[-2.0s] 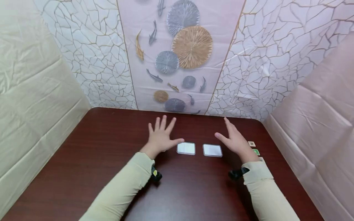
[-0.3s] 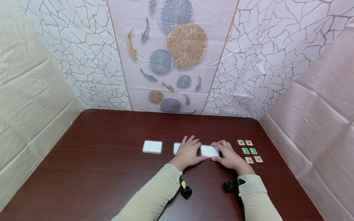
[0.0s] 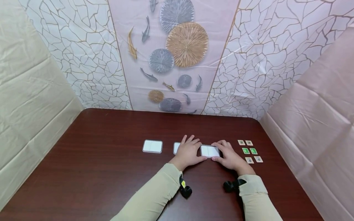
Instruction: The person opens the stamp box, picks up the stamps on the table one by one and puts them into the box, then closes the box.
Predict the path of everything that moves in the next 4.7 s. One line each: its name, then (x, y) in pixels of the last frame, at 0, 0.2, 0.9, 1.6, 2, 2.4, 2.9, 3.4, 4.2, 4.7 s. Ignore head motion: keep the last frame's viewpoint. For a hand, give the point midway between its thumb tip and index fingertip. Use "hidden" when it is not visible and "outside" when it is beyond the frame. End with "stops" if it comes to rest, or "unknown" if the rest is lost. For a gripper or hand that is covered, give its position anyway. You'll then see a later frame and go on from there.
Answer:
clear plastic box lid: (210, 150) (211, 150) (212, 140) (208, 135) stops
right hand: (214, 150) (214, 150) (217, 141) (213, 134) (213, 134) (217, 130) (213, 135) (190, 144) (186, 148) (186, 148)

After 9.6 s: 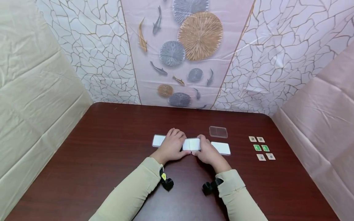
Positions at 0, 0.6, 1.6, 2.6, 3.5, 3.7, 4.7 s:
clear plastic box lid: (191, 144) (192, 144) (198, 134) (191, 129) stops
left hand: (191, 145) (191, 145) (190, 145) (191, 145) (165, 140) (164, 140) (164, 145)
right hand: (198, 144) (198, 143) (205, 135) (198, 129) (173, 138) (169, 141) (169, 144)

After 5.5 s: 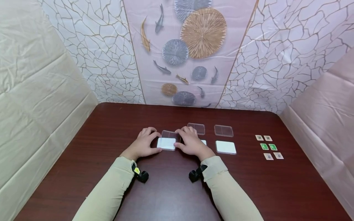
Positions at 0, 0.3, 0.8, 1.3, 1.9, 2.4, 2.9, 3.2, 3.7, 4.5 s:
clear plastic box lid: (170, 136) (170, 130) (168, 128) stops
beige stamp with brown picture: (259, 138) (259, 138) (259, 138) (259, 138) (259, 138) (259, 138) (258, 137) (259, 137) (260, 138) (238, 141)
left hand: (165, 143) (165, 143) (165, 144) (165, 142) (170, 136) (200, 144) (217, 146) (222, 148) stops
right hand: (178, 137) (177, 130) (175, 126) (177, 122) (233, 128) (261, 134) (261, 135) (261, 136) (263, 135) (242, 137)

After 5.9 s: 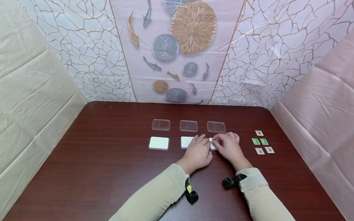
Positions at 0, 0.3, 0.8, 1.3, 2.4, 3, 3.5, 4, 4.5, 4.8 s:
beige stamp with brown picture: (259, 133) (259, 133) (259, 133) (259, 133) (259, 133) (260, 134) (257, 131) (239, 136) (226, 141) (226, 142)
right hand: (216, 141) (218, 137) (239, 128) (264, 130) (261, 132) (263, 132) (262, 128) (244, 132) (231, 139) (228, 141)

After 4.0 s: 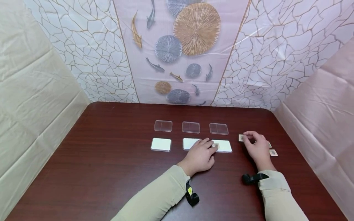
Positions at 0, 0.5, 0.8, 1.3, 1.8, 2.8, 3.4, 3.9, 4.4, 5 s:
beige stamp with brown picture: (242, 138) (229, 143) (229, 144) (226, 145) stops
right hand: (247, 134) (234, 141) (231, 143) (229, 143) (229, 144) (230, 143) (238, 138) (265, 141) (261, 142) (260, 137)

